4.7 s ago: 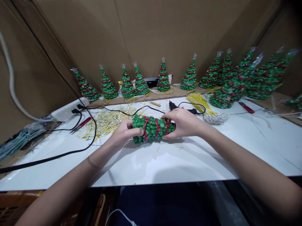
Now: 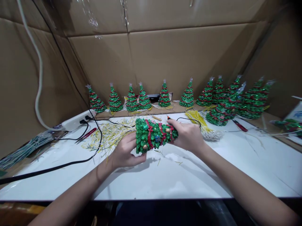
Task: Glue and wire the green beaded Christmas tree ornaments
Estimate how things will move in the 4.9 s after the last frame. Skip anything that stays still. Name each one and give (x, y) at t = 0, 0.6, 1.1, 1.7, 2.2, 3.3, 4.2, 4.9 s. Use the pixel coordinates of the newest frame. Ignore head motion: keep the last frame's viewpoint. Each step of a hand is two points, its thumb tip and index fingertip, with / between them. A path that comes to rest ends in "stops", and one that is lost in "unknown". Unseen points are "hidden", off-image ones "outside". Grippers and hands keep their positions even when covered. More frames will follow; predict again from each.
green beaded Christmas tree with red garland: (155, 134) (156, 130) (158, 129) (160, 126) (157, 133) (158, 135) (159, 136) (140, 132)
bunch of yellow and white wire leads: hidden hidden hidden hidden hidden (134, 139) (131, 139) (122, 153)
left hand: (144, 151)/(144, 149) (142, 140)/(145, 133) (145, 144)/(145, 137) (147, 145)/(145, 132) unknown
right hand: (165, 136)/(166, 121) (171, 129)/(173, 119) (179, 128)/(175, 121) (182, 127)/(180, 125) (181, 124)/(179, 125) (181, 122)/(180, 125) (175, 125)/(170, 122) (144, 118)/(137, 115)

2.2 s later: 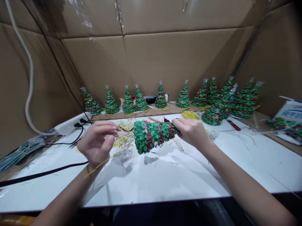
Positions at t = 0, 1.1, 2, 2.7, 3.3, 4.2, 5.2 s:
green beaded Christmas tree with red garland: (153, 135) (155, 137) (155, 138) (137, 134) (140, 134) (132, 137) (132, 137)
bunch of yellow and white wire leads: hidden (130, 142) (128, 142) (118, 157) (129, 161) (134, 162) (134, 166)
right hand: (177, 125)/(176, 126) (177, 123)/(177, 126) (172, 126)/(167, 123) (141, 119)/(134, 117) (140, 120)/(133, 119) (145, 153)/(137, 150) (140, 159)/(140, 160)

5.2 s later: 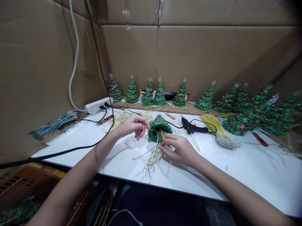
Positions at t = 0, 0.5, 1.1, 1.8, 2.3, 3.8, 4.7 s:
left hand: (145, 131)/(149, 132) (153, 140)/(159, 142) (154, 142)/(157, 140) (158, 131)/(156, 132) (159, 136)/(159, 138) (164, 138)/(166, 137) (165, 137)/(163, 137)
right hand: (162, 147)/(161, 149) (163, 149)/(156, 146) (163, 144)/(161, 145) (164, 145)/(162, 146) (160, 154)/(154, 149) (167, 140)/(164, 140) (163, 142)/(164, 142)

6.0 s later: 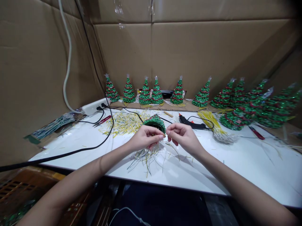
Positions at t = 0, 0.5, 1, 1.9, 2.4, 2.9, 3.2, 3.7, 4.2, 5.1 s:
bunch of yellow and white wire leads: (151, 151) (150, 151) (149, 152) (149, 152) (149, 152) (149, 146) (147, 146) (147, 148) (147, 148) (149, 147)
left hand: (165, 138)/(165, 139) (165, 137)/(166, 138) (165, 140)/(164, 144) (164, 141)/(162, 147) (164, 139)/(160, 144) (154, 126)/(156, 127) (148, 119)/(150, 121) (145, 117)/(147, 119) (145, 117)/(147, 120) (152, 127)/(149, 131)
right hand: (165, 132)/(166, 133) (167, 132)/(166, 135) (166, 134)/(167, 137) (164, 135)/(166, 139) (168, 130)/(170, 135) (172, 127)/(175, 130) (160, 139)/(156, 138) (156, 136)/(151, 136) (155, 138)/(154, 138) (156, 134)/(156, 135)

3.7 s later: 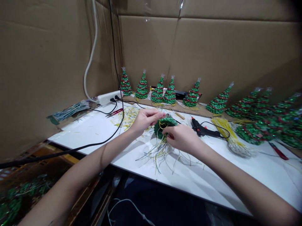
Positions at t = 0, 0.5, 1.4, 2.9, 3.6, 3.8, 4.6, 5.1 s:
bunch of yellow and white wire leads: (161, 146) (161, 147) (163, 146) (172, 146) (173, 148) (173, 148) (171, 146) (171, 146)
left hand: (165, 115)/(165, 118) (165, 115)/(165, 118) (169, 126)/(164, 130) (172, 141)/(171, 144) (173, 145)/(175, 149) (174, 145)/(175, 149) (172, 130)/(174, 133) (171, 124)/(172, 128)
right hand: (170, 136)/(164, 135) (169, 138)/(167, 138) (171, 134)/(170, 135) (184, 122)/(180, 129) (180, 123)/(174, 128) (180, 124)/(174, 129) (176, 132)/(171, 129) (172, 134)/(172, 139)

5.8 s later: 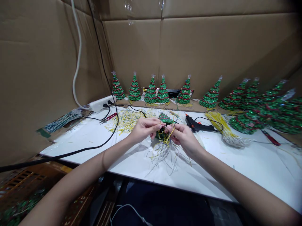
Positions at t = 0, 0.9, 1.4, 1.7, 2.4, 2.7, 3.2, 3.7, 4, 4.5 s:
left hand: (163, 126)/(164, 129) (164, 124)/(163, 132) (164, 125)/(164, 131) (163, 123)/(162, 130) (161, 121)/(163, 124) (161, 122)/(162, 126) (166, 129)/(167, 131) (168, 130)/(165, 135) stops
right hand: (166, 126)/(167, 133) (161, 133)/(164, 143) (163, 132)/(162, 133) (162, 134)/(162, 137) (162, 140)/(161, 142) (161, 139)/(161, 141) (169, 126)/(168, 128) (168, 126)/(169, 130) stops

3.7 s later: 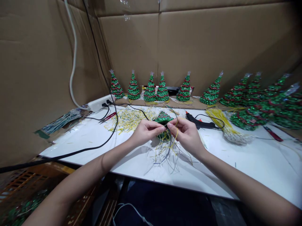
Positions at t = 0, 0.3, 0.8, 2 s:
left hand: (167, 129)/(165, 134) (168, 128)/(165, 135) (168, 130)/(165, 136) (156, 117)/(159, 121)
right hand: (168, 125)/(169, 129) (167, 125)/(169, 128) (167, 125)/(169, 129) (165, 130)/(167, 138)

